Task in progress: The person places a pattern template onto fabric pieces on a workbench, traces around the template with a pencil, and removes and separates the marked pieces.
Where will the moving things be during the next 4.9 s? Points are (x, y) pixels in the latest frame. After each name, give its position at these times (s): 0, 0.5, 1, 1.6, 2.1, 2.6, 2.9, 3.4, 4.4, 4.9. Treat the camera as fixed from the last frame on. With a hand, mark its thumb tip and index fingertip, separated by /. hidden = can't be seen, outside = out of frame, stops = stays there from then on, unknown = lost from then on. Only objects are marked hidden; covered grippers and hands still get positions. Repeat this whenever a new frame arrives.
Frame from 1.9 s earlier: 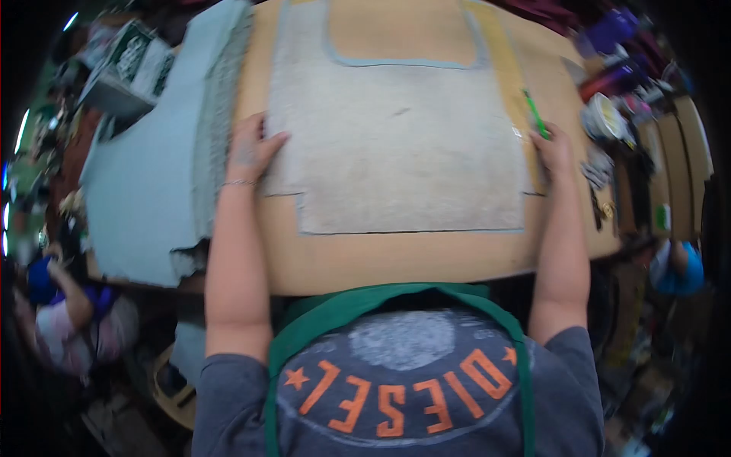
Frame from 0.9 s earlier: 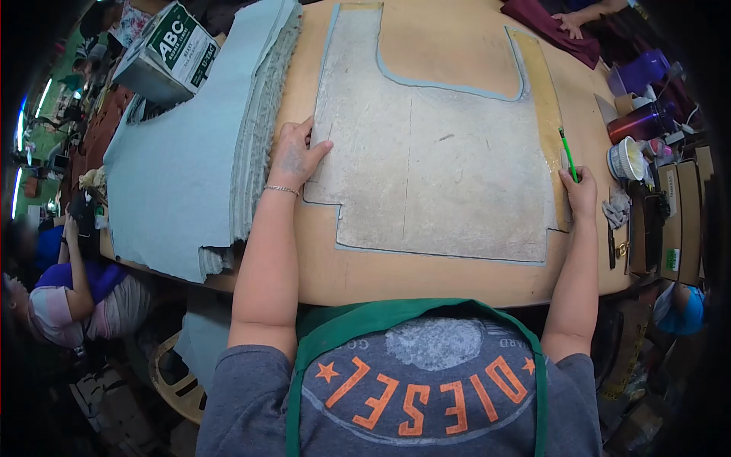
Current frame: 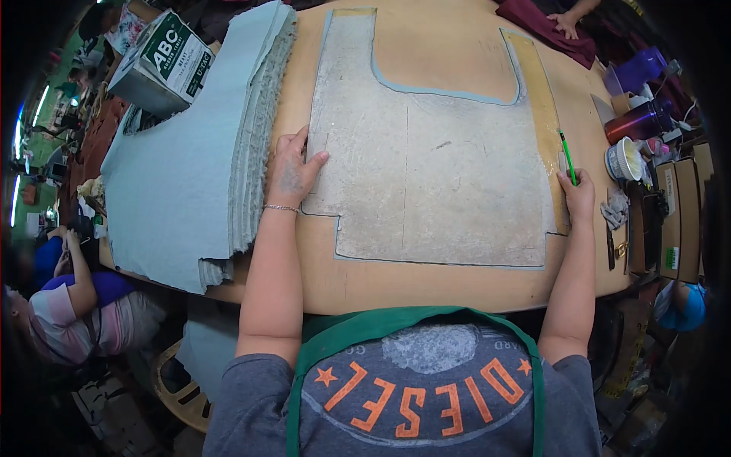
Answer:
green pencil: (568, 158) (569, 158) (568, 158) (568, 158) (568, 157) (568, 158) (564, 160) (570, 193) (568, 221) (572, 198)
gray U-shaped pattern template with yellow tape: (434, 161) (434, 161) (434, 161) (435, 161) (433, 162) (434, 161) (433, 161) (465, 165) (459, 171) (432, 171)
left hand: (323, 157)/(307, 127) (322, 157)/(307, 127) (324, 158)/(307, 126) (324, 158)/(308, 128) (324, 162)/(317, 134) (325, 161)/(327, 137) (325, 158)/(332, 136) (468, 132)/(475, 110) (493, 135)/(496, 121) (296, 180)/(284, 166)
right hand: (560, 172)/(567, 177) (559, 173)/(568, 177) (559, 173)/(566, 176) (559, 172)/(567, 177) (560, 172)/(567, 176) (558, 173)/(567, 175) (557, 174)/(567, 177) (562, 212)/(570, 210) (560, 240)/(570, 234) (564, 212)/(571, 213)

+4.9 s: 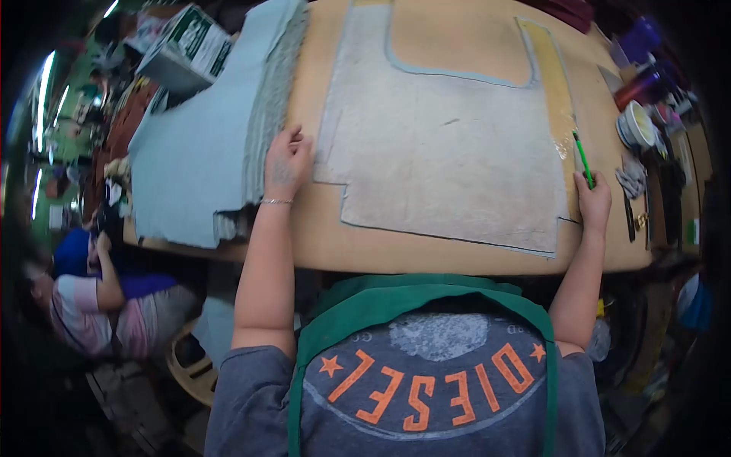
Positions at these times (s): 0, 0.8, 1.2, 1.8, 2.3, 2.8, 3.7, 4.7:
green pencil: (584, 160) (576, 158) (576, 158) (578, 159) (580, 158) (602, 152) (344, 157) (359, 162)
gray U-shaped pattern template with yellow tape: (442, 138) (456, 128) (443, 133) (443, 134) (445, 136) stops
left hand: (307, 140)/(298, 130) (343, 136)/(322, 120) (342, 134)/(324, 113) (342, 137)/(320, 117) (323, 131)/(317, 122) (323, 156)/(322, 130) (315, 170)/(318, 116) (316, 166)/(318, 115)
right hand: (577, 174)/(584, 176) (576, 170)/(584, 173) (573, 173)/(584, 173) (572, 173)/(584, 176) (574, 171)/(585, 174) (587, 143)/(569, 139) (316, 174)/(323, 172) (334, 187)/(343, 181)

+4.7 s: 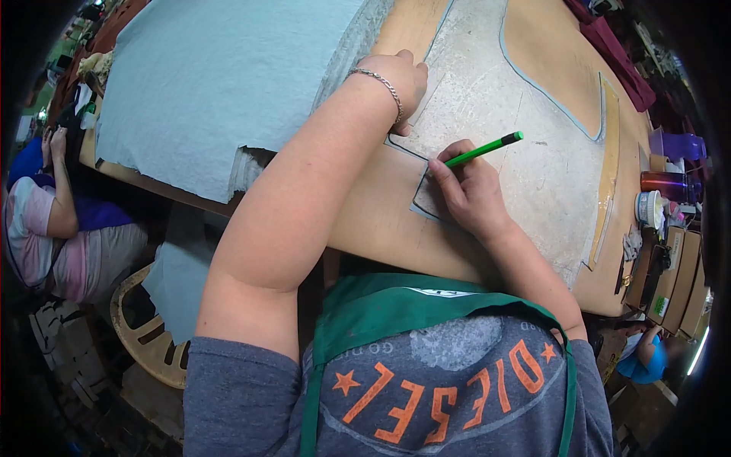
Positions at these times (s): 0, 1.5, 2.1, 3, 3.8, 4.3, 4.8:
green pencil: (475, 153) (466, 161) (490, 231) (495, 229) (599, 300) (605, 287) (597, 296)
left hand: (395, 127)/(416, 67) (394, 127)/(415, 68) (497, 185)/(508, 132) (484, 194)/(503, 133) (474, 212)/(506, 138) (552, 284)/(567, 267) (560, 291)/(574, 278)
right hand: (432, 167)/(442, 163) (421, 185)/(430, 182) (451, 222)/(465, 224) (450, 223)/(458, 220) (580, 289)/(583, 291) (596, 268)/(594, 269) (591, 275)/(594, 276)

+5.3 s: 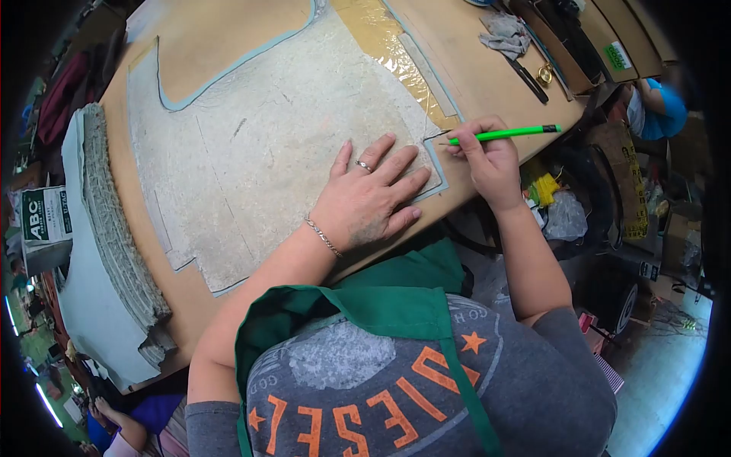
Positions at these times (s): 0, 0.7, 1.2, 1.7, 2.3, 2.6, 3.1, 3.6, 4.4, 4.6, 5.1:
green pencil: (503, 134) (492, 117) (500, 115) (119, 211) (126, 210) (112, 132) (121, 41) (171, 26) (142, 71) (154, 62) (162, 46)
left hand: (414, 213)/(424, 174) (415, 217)/(420, 173) (229, 178)/(221, 152) (200, 183)/(174, 159) (201, 180)/(184, 155) (199, 193)/(173, 166) (195, 190)/(174, 163) (194, 191)/(171, 162) (128, 144)/(124, 140) (114, 99)/(114, 97) (155, 41)/(153, 40)
right hand: (463, 132)/(463, 135) (453, 124)/(457, 129) (473, 110)/(472, 109) (133, 245)/(137, 231) (143, 237)/(143, 227) (124, 154)/(125, 146) (122, 58)/(125, 53) (163, 39)/(169, 45) (147, 82)/(153, 78) (157, 79)/(161, 79) (158, 66)/(158, 70)

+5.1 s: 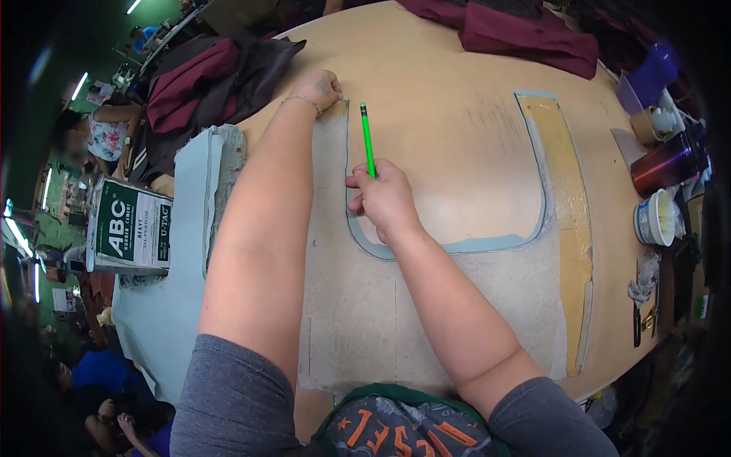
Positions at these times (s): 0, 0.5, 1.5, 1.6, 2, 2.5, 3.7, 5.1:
green pencil: (369, 143) (365, 144) (363, 142) (360, 143) (355, 148) (350, 150) (270, 242) (257, 243)
gray U-shaped pattern template with yellow tape: (434, 315) (434, 315) (422, 317) (419, 316) (391, 322) (402, 317) (413, 331) (413, 331)
left hand: (340, 99)/(337, 95) (336, 98)/(340, 95) (297, 204)/(281, 197) (295, 204)/(281, 197) (295, 216)/(261, 193) (328, 226)/(308, 198) (361, 220)/(343, 199) (370, 222)/(338, 191)
right hand: (358, 170)/(354, 173) (357, 173)/(353, 175) (350, 171)/(351, 174) (348, 172)/(350, 175) (341, 177)/(347, 177) (345, 184)/(345, 177) (273, 271)/(283, 266) (266, 276)/(270, 270)

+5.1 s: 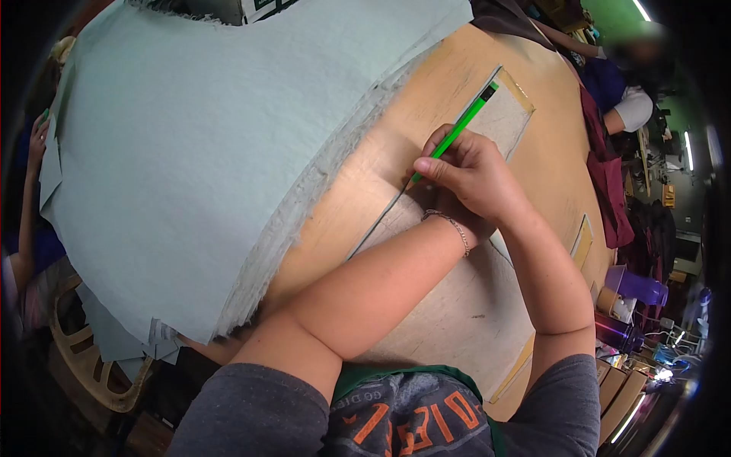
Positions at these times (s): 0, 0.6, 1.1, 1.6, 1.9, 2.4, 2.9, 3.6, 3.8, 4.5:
green pencil: (453, 134) (453, 147) (519, 82) (559, 96) (554, 88) (557, 93) (576, 124) (516, 217) (521, 282) (588, 273)
left hand: (510, 210)/(498, 160) (509, 215)/(501, 155) (508, 209)/(494, 154) (512, 196)/(502, 157) (521, 119)/(520, 95) stops
right hand: (416, 165)/(425, 165) (410, 179)/(420, 177) (488, 86)/(490, 90) (543, 77)/(538, 80) (534, 70)/(532, 75) (534, 80)/(531, 82) (557, 109)/(557, 110) (505, 198)/(513, 194) (505, 261)/(514, 259) (574, 273)/(574, 274)

